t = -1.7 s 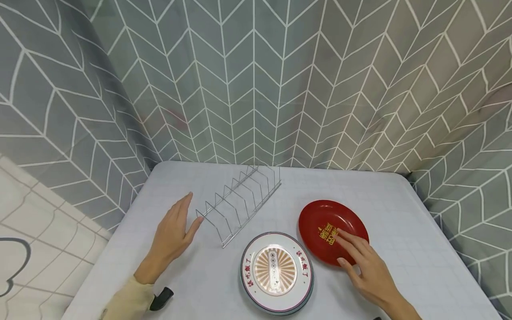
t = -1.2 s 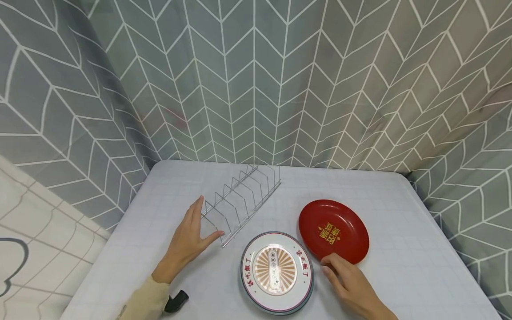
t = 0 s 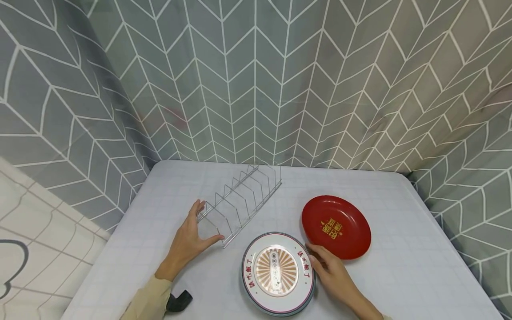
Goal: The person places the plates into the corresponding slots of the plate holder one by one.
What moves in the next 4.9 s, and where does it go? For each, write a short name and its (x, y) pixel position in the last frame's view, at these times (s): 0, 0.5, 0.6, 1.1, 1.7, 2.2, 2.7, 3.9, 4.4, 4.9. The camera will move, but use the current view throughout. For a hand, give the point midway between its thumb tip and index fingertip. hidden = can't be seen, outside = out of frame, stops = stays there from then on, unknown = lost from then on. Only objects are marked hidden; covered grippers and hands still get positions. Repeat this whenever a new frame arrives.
white plate with orange sunburst: (277, 271) (277, 271) (277, 271) (279, 270) (295, 265) (301, 245) (301, 229) (244, 186) (238, 187) (236, 187)
right hand: (307, 255) (307, 255) (304, 257) (305, 258) (318, 242) (327, 231) (327, 217) (259, 169) (252, 166) (248, 165)

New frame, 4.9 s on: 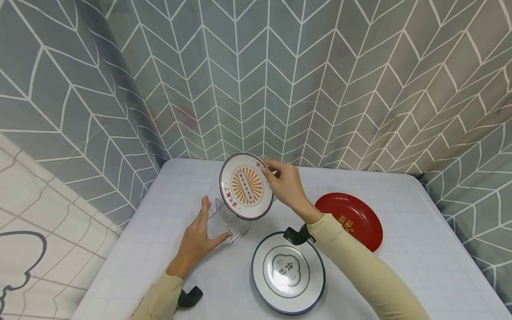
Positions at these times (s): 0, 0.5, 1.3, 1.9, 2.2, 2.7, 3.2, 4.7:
white plate with orange sunburst: (246, 186) (235, 196) (232, 201) stops
white blue-rimmed plate with black characters: (288, 272) (288, 272) (288, 272) (288, 272) (288, 272) (292, 274) (294, 268) (292, 182)
right hand: (259, 164) (241, 178) (238, 188) (264, 189) (288, 211) (296, 241) (298, 235) (312, 160)

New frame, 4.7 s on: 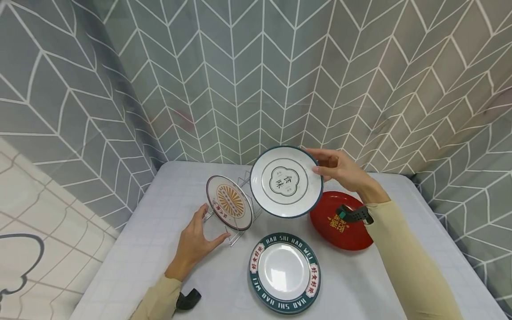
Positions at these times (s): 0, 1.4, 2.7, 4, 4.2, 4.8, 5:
white blue-rimmed plate with black characters: (286, 181) (243, 191) stops
plate with teal lettered border: (284, 272) (284, 272) (284, 272) (297, 257) (297, 255) (297, 234) (299, 218)
right hand: (306, 160) (245, 178) (286, 229) (309, 232) (312, 232) (318, 216) (323, 200)

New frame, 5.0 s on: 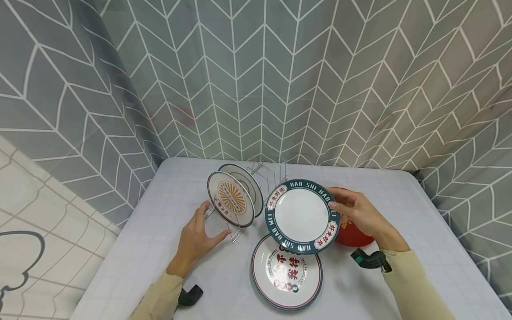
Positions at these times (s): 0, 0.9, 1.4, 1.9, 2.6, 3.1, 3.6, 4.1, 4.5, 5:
plate with teal lettered border: (302, 216) (275, 156) (256, 173) (251, 181) stops
white plate with red characters and colored dots: (286, 270) (286, 270) (286, 270) (286, 270) (286, 270) (286, 270) (286, 270) (285, 270) (286, 272) (293, 254)
right hand: (325, 197) (292, 139) (265, 157) (253, 169) (256, 168) (283, 214) (288, 239) (290, 242) (291, 241) (296, 222)

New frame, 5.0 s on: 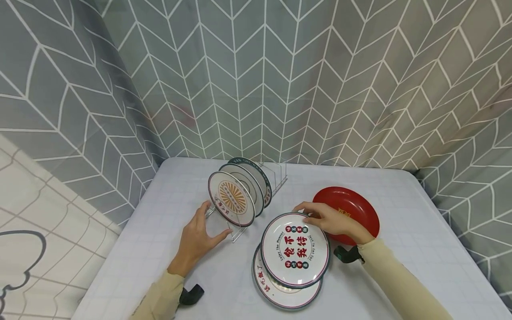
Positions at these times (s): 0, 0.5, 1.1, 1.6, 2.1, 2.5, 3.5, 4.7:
white plate with red characters and colored dots: (295, 250) (297, 232) (297, 215) (295, 165) (289, 146) (281, 148) (269, 167) (257, 174)
right hand: (297, 221) (306, 209) (308, 192) (315, 142) (308, 122) (296, 127) (277, 148) (260, 163)

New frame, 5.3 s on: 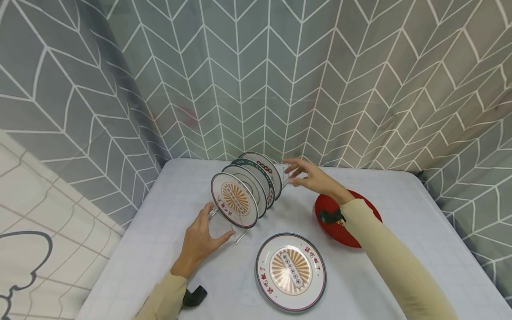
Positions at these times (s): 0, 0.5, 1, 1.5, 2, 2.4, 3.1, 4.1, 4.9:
white plate with orange sunburst: (291, 271) (291, 271) (293, 269) (293, 247) (298, 224) (300, 206) (298, 136) (266, 163) (265, 170)
right hand: (282, 174) (296, 239) (296, 239) (299, 222) (307, 201) (313, 182) (320, 118) (274, 147) (271, 158)

